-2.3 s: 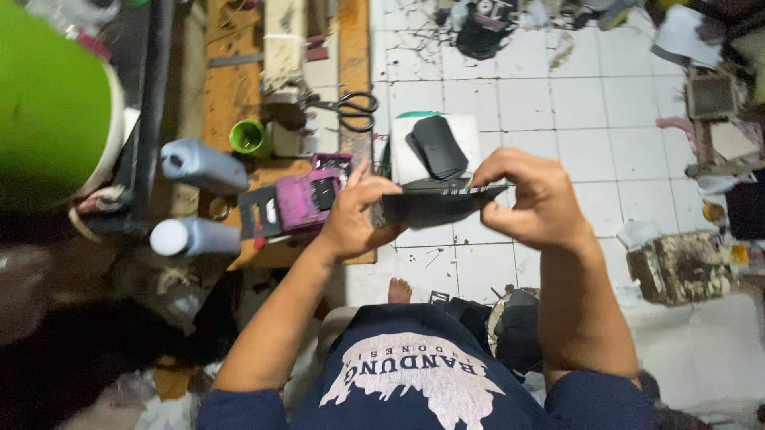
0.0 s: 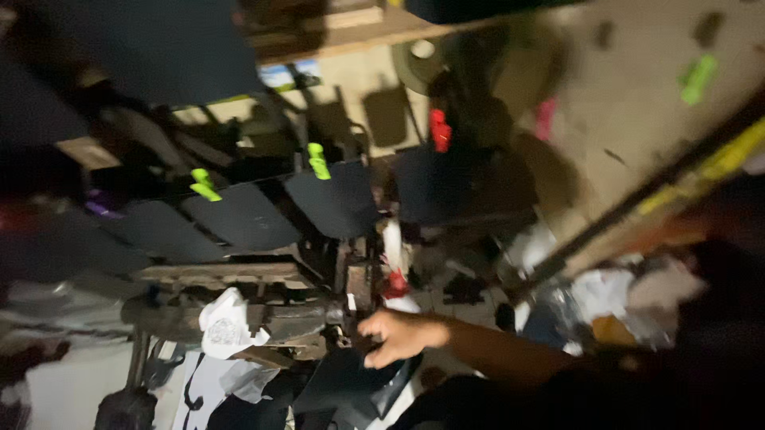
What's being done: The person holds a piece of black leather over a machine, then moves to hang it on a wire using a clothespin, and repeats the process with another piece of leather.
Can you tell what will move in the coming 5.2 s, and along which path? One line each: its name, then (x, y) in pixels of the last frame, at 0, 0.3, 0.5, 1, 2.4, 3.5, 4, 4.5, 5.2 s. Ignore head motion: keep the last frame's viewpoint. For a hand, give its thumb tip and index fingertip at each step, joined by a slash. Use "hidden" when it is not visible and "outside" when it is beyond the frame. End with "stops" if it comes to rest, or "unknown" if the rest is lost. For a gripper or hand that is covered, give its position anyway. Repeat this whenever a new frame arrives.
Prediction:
black leather piece: (341, 382) (437, 314) (505, 276) (553, 222) (520, 201) (524, 183) (526, 182) (517, 182) (524, 170)
pink clothespin: (545, 119) (545, 119) (545, 119) (545, 119) (586, 99) (582, 105) (575, 102) (583, 96) (585, 93)
right hand: (370, 367)/(373, 359) (461, 323)/(458, 307) (531, 295)/(540, 285) (579, 238)/(582, 212) (557, 208)/(550, 187) (556, 187)/(553, 173) (557, 185)/(549, 171) (551, 185)/(545, 165) (554, 179)/(553, 161)

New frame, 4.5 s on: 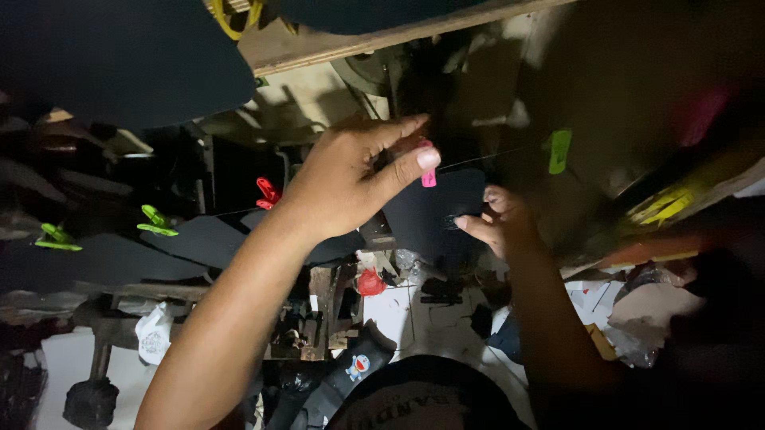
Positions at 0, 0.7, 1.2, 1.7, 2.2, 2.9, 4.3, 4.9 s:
black leather piece: (433, 217) (442, 204) (447, 204) (465, 199) hidden hidden hidden hidden
left hand: (431, 166)/(428, 124) (320, 251)/(323, 206) (293, 314)/(297, 273) (340, 360)/(341, 352) outside outside unknown
right hand: (461, 227)/(458, 203) (466, 221)/(467, 199) (476, 225)/(482, 197) (552, 260)/(544, 276) (388, 364)/(380, 355) (310, 418)/(308, 413) outside outside

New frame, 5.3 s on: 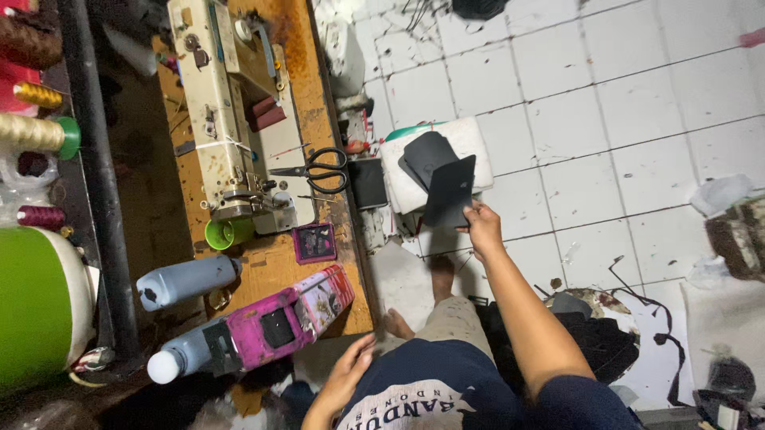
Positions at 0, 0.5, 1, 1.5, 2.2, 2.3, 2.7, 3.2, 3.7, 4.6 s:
black leather piece: (449, 192) (418, 318) (308, 375) (241, 366) (166, 363) (160, 379) (155, 400) outside outside (220, 329)
left hand: (369, 361)/(373, 342) (402, 395)/(404, 371) (258, 420)/(262, 407) outside/(161, 415) outside outside/(223, 404) outside/(204, 427) (319, 429)/(319, 424) outside (145, 396)/(139, 398)
right hand: (466, 210)/(461, 204) (446, 359)/(450, 337) (410, 406)/(430, 342) (321, 377)/(312, 356) (244, 392)/(237, 368) (226, 405)/(220, 379) outside/(203, 415) outside outside (291, 316)/(288, 322)

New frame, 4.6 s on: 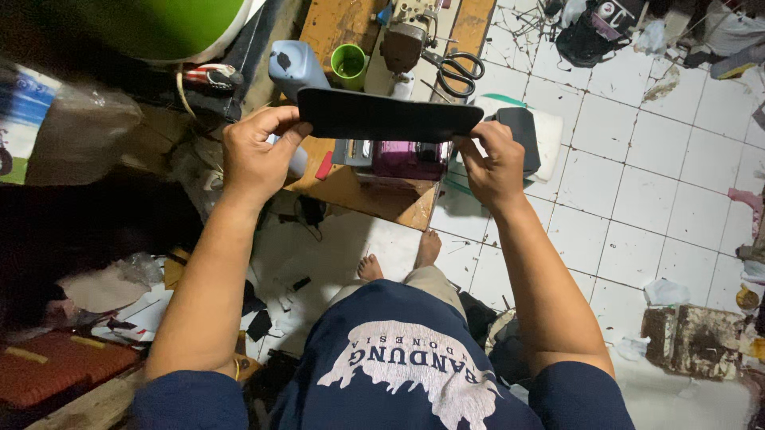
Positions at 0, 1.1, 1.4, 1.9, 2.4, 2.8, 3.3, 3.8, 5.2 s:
black leather piece: (390, 116) (395, 122) (411, 124) (439, 129) (474, 133) (497, 135) (510, 128) (384, 106) (494, 131)
left hand: (308, 125)/(306, 122) (319, 127)/(320, 128) (334, 129)/(339, 128) (364, 131)/(368, 127) (397, 134)/(402, 131) (419, 135)/(427, 131) (419, 137)/(428, 127) (302, 113)/(300, 105) (413, 137)/(421, 131)
right hand: (460, 140)/(460, 143) (463, 144)/(464, 146) (476, 147)/(477, 149) (501, 151)/(502, 154) (529, 160)/(529, 159) (549, 161)/(551, 162) (563, 157)/(567, 154) (455, 142)/(463, 143) (547, 156)/(548, 156)

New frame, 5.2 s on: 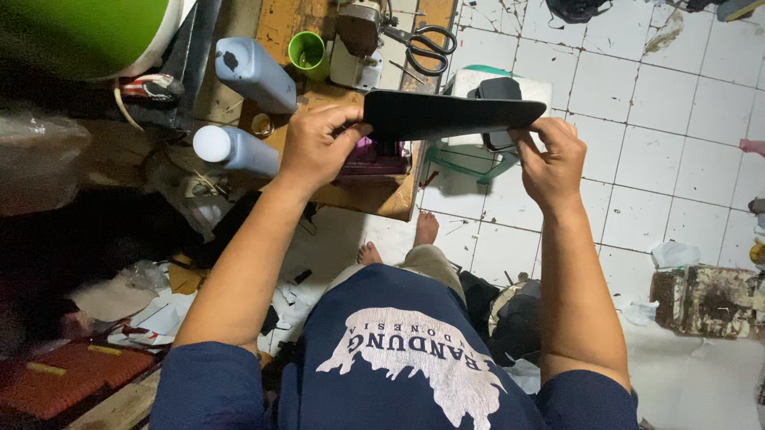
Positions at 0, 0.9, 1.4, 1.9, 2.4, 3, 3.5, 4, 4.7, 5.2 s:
black leather piece: (452, 116) (477, 160) (464, 140) (467, 83) (426, 91) (415, 90) (420, 90) (421, 85) (428, 70) (419, 71)
left hand: (364, 132)/(370, 126) (392, 187)/(401, 171) (382, 163)/(391, 147) (381, 120)/(385, 107) (355, 118)/(360, 107) (345, 110)/(347, 97) (348, 111)/(352, 98) (352, 115)/(354, 103) (374, 113)/(372, 105) (377, 115)/(373, 114)
right hand: (516, 135)/(516, 135) (569, 169)/(575, 160) (505, 218)/(528, 151) (430, 150)/(448, 113) (404, 138)/(416, 111) (396, 138)/(406, 123) (408, 134)/(419, 124) (425, 129)/(433, 118) (449, 123)/(454, 114) (454, 116)/(464, 109)

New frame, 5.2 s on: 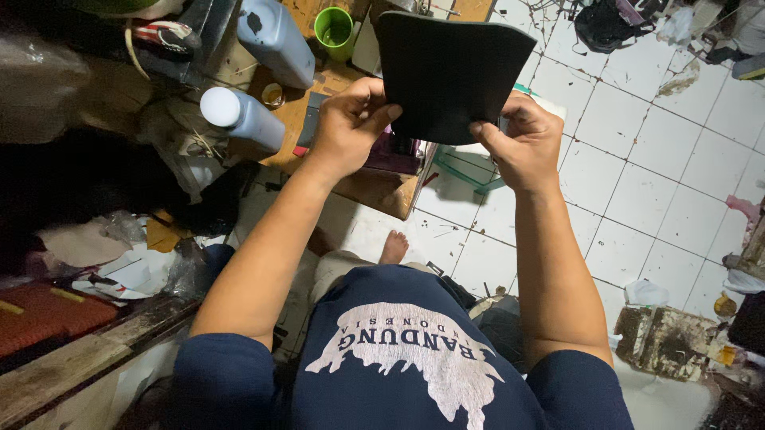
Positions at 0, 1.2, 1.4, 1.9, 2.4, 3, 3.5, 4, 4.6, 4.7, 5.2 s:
black leather piece: (452, 76) (389, 85) (383, 87) (377, 90) (378, 103) (422, 121) (454, 127) (471, 121) (476, 111) (475, 112) (473, 103)
left hand: (400, 113)/(396, 111) (344, 82)/(332, 73) (335, 86)/(322, 75) (312, 94)/(306, 85) (312, 115)/(299, 110) (355, 134)/(346, 125) (385, 137)/(377, 130) (399, 137)/(390, 130) (402, 134)/(393, 114) (401, 127)/(398, 102) (401, 110)/(396, 99)
right hand: (476, 128)/(488, 123) (462, 122)/(456, 112) (452, 132)/(465, 76) (419, 147)/(438, 99) (433, 147)/(436, 127) (468, 159)/(477, 156) (495, 168)/(505, 161) (516, 161)/(527, 154) (548, 148)/(554, 143) (548, 146)/(554, 140) (556, 134)/(560, 128)

